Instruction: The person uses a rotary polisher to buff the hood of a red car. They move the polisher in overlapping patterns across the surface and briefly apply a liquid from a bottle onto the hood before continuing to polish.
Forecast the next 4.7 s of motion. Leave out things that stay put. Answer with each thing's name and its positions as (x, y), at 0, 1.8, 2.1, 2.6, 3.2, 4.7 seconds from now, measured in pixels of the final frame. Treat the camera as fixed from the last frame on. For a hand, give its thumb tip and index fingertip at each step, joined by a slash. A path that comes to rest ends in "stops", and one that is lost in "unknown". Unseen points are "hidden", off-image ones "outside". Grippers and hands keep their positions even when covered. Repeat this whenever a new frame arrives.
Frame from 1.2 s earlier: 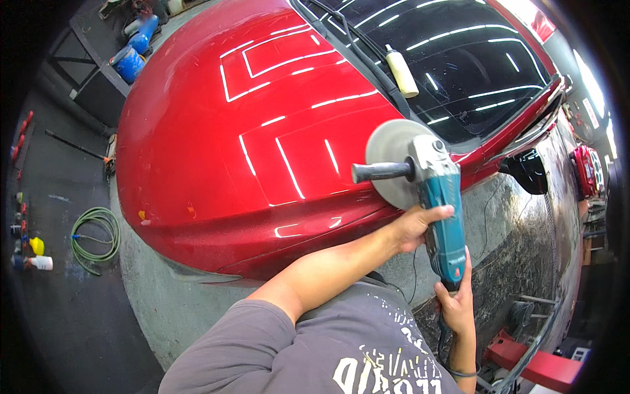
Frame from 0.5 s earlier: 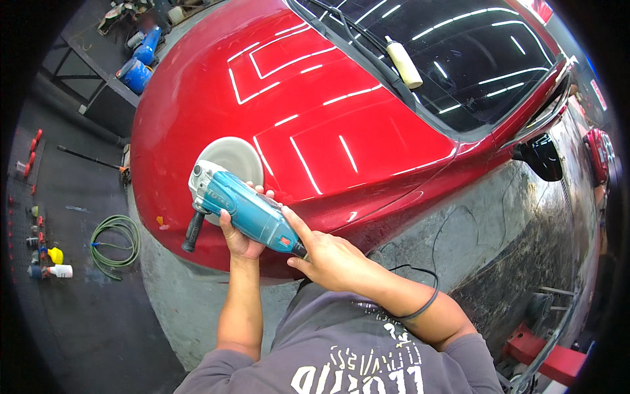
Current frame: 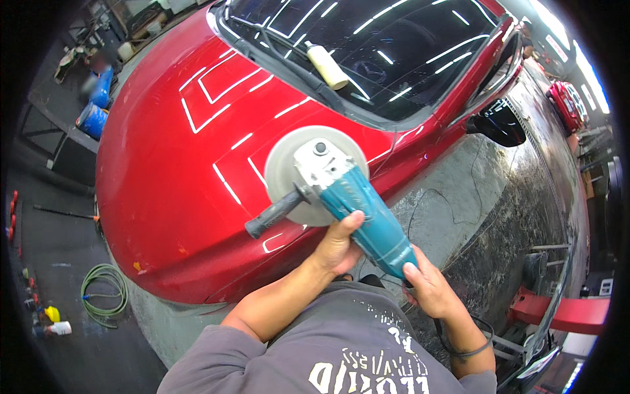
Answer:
teal rotary polisher: (345, 194) (337, 217) (370, 195) (356, 124) (313, 196) (254, 267)
black power cord: (484, 335) (496, 313) (496, 335) (447, 310) (384, 364) outside
left hand: (357, 213)/(375, 201) (363, 230)/(380, 220) (395, 216)/(407, 209) (370, 119)/(388, 124) (331, 218)/(347, 202) (260, 293)/(287, 270)
right hand: (404, 267)/(400, 246) (418, 275)/(409, 255) (442, 262)/(428, 253) (425, 173)/(419, 198) (383, 265)/(380, 249) (313, 329)/(318, 307)

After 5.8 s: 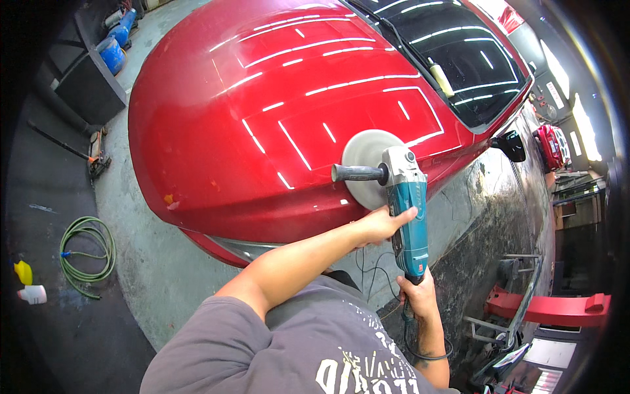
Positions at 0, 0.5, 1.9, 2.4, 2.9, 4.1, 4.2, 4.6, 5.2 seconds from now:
teal rotary polisher: (404, 192) (303, 209) (230, 256) (239, 256) (229, 265) (291, 335) (289, 333) (269, 319) (255, 352)
cream polish squeeze bottle: (441, 80) (441, 80) (441, 80) (441, 80) (441, 80) (452, 53) (477, 50) (375, 179) (239, 214)
black power cord: (411, 347) (431, 319) (416, 327) (414, 324) (410, 319) (430, 245) (432, 247) (424, 259) (385, 279)
left hand: (418, 224)/(405, 224) (270, 228)/(258, 230) (204, 281)/(194, 291) (207, 278)/(199, 280) (205, 300)/(201, 313) (309, 376)/(315, 387) (305, 372)/(312, 384) (278, 357)/(280, 366) (272, 379)/(275, 383)
right hand: (397, 279)/(407, 266) (341, 287)/(352, 248) (497, 366)/(500, 340) unknown

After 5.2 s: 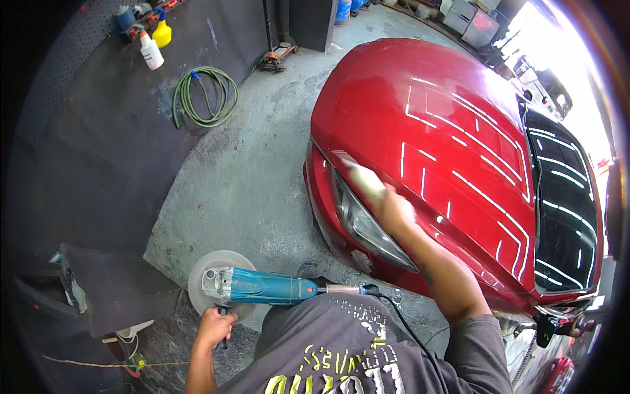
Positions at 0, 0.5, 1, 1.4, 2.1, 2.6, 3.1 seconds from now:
teal rotary polisher: (251, 286) (251, 277) (253, 281) (252, 287) (288, 314) (291, 333) (276, 358)
cream polish squeeze bottle: (366, 181) (392, 227) (457, 295) (409, 313) (518, 317) (543, 271) (546, 239)
black power cord: (408, 330) (394, 357) outside outside outside (415, 387) (425, 368)
left hand: (235, 318)/(232, 323) (229, 303)/(223, 306) (217, 302)/(210, 304) (217, 309)/(208, 311) (258, 341)/(253, 344) (268, 367)/(264, 372) (267, 392)/outside
right hand: (374, 203)/(383, 199) (401, 250)/(410, 238) (458, 324)/(468, 320) (451, 336)/(467, 324) (514, 335)/(524, 330) (538, 277)/(547, 273) (542, 252)/(553, 245)

